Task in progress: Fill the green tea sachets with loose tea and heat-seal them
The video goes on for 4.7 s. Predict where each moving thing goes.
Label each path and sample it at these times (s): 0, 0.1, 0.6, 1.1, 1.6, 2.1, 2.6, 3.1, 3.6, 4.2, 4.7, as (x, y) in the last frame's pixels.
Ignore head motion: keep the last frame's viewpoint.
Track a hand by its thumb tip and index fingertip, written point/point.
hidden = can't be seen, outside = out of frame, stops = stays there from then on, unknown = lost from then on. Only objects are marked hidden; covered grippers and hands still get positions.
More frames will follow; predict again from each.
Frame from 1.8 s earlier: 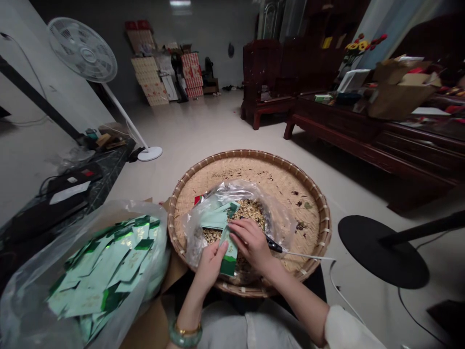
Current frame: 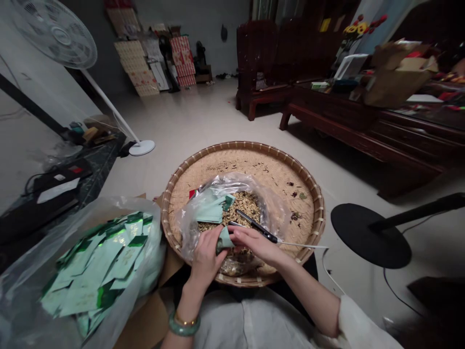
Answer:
green tea sachet: (225, 238) (223, 239) (210, 236) (204, 236) (203, 235) (205, 235) (205, 235) (206, 234) (209, 233) (221, 230) (222, 231)
left hand: (222, 247)/(224, 227) (220, 248)/(224, 228) (211, 245)/(208, 224) (207, 244)/(202, 224) (206, 243)/(199, 223) (207, 242)/(201, 223) (208, 242)/(202, 222) (209, 242)/(203, 222) (212, 241)/(206, 221) (219, 240)/(220, 218) (219, 242)/(222, 219)
right hand: (234, 232)/(223, 231) (236, 229)/(225, 228) (240, 228)/(230, 220) (230, 239)/(223, 231) (222, 247)/(214, 233) (222, 250)/(215, 244) (232, 239)/(223, 228) (224, 249)/(219, 237) (230, 239)/(223, 236) (233, 227)/(226, 225) (239, 228)/(235, 231)

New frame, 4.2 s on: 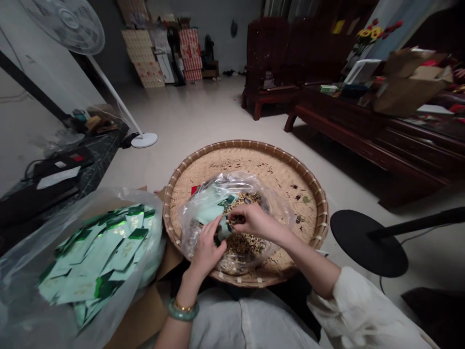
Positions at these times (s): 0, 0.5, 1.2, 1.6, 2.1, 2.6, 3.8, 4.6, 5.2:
green tea sachet: (223, 229) (225, 229) (223, 231) (223, 233) (227, 230) (225, 235) (223, 238) (225, 234) (221, 239)
left hand: (221, 238)/(222, 216) (221, 240)/(225, 217) (221, 240)/(224, 217) (222, 240)/(222, 219) (222, 241)/(224, 219) (225, 241)/(225, 223) stops
right hand: (236, 226)/(229, 224) (242, 228)/(238, 230) (233, 230)/(222, 216) (231, 229)/(221, 220) (229, 230)/(225, 215) (249, 233)/(244, 226) (250, 237)/(242, 232) (237, 228)/(231, 222) (246, 223)/(238, 218)

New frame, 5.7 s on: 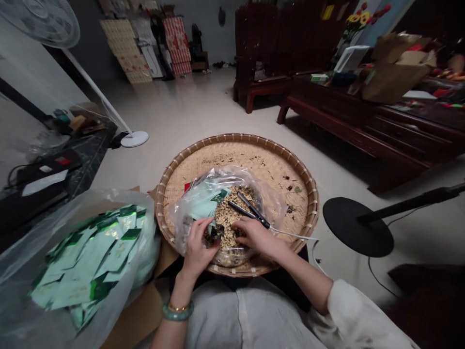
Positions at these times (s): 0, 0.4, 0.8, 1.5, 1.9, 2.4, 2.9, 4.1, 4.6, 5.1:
left hand: (214, 237)/(214, 219) (214, 238)/(214, 220) (215, 237)/(213, 219) (216, 235)/(214, 216) (215, 236)/(214, 218) (217, 237)/(214, 218) (219, 229)/(217, 228) (220, 223)/(222, 223) (217, 223)/(221, 222) (219, 221)/(225, 225)
right hand: (239, 240)/(233, 232) (239, 236)/(233, 237) (240, 227)/(235, 226) (225, 227)/(215, 225) (226, 238)/(220, 242) (224, 242)/(220, 233) (229, 220)/(224, 212) (246, 215)/(245, 199) (244, 213)/(244, 204) (236, 217)/(234, 210)

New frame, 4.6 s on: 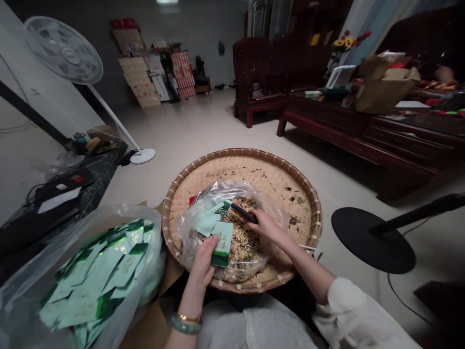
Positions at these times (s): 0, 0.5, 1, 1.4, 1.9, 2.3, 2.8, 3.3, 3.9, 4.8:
black handheld heat sealer: (250, 217) (242, 225) (240, 229) (247, 218) (240, 227) (238, 229) (239, 228) (237, 229) (252, 224) (253, 230)
left hand: (221, 235)/(224, 234) (222, 233)/(228, 237) (228, 238)/(229, 238) (222, 236)/(223, 235) (227, 238)/(228, 237) (225, 237)/(227, 238) (224, 238)/(225, 239) (223, 238)/(225, 239) (225, 240)/(226, 241) (175, 240)/(182, 229)
right hand: (247, 225)/(247, 216) (239, 229)/(238, 222) (237, 233)/(235, 231) (241, 222)/(241, 228) (236, 232)/(235, 231) (237, 231)/(236, 233) (237, 231)/(240, 236) (236, 231)/(239, 238) (235, 222)/(236, 227) (208, 230)/(213, 224)

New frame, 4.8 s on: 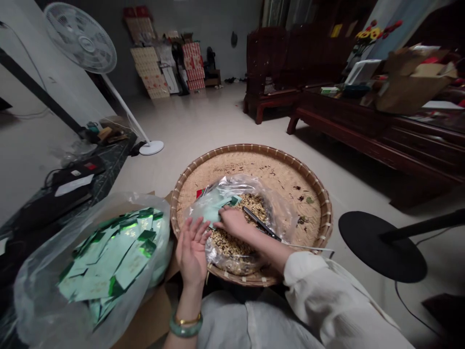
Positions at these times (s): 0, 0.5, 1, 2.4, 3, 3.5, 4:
green tea sachet: (211, 211) (222, 220) (234, 234) (250, 248) (253, 239) (220, 213) (221, 200)
left hand: (186, 229)/(192, 219) (214, 226)/(210, 217) (233, 236)/(231, 235) (232, 239)/(234, 235) (242, 248)/(249, 227) (221, 218)/(218, 206) (226, 206)/(219, 196)
right hand: (216, 223)/(220, 217) (240, 219)/(238, 226) (244, 221)/(239, 210) (247, 245)/(239, 247) (251, 234)/(239, 240) (249, 192)/(240, 192) (245, 192)/(240, 195)

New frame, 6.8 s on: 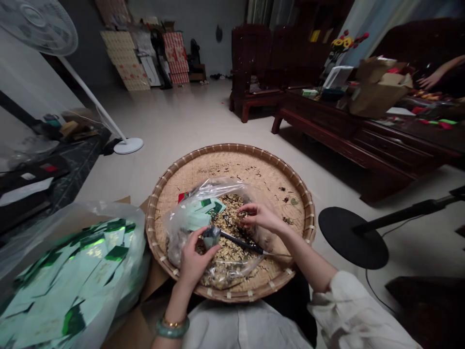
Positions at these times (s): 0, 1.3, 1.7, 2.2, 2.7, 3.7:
green tea sachet: (210, 238) (215, 241) (215, 242) (210, 249) (216, 244) (219, 245)
left hand: (216, 244)/(208, 229) (222, 244)/(216, 228) (223, 245)/(217, 229) (220, 251)/(211, 235) (221, 252)/(217, 233) (216, 239)/(217, 240)
right hand: (240, 222)/(236, 214) (233, 237)/(213, 229) (228, 235)/(211, 227) (223, 261)/(214, 245) (230, 244)/(227, 246) (221, 239)/(222, 229)

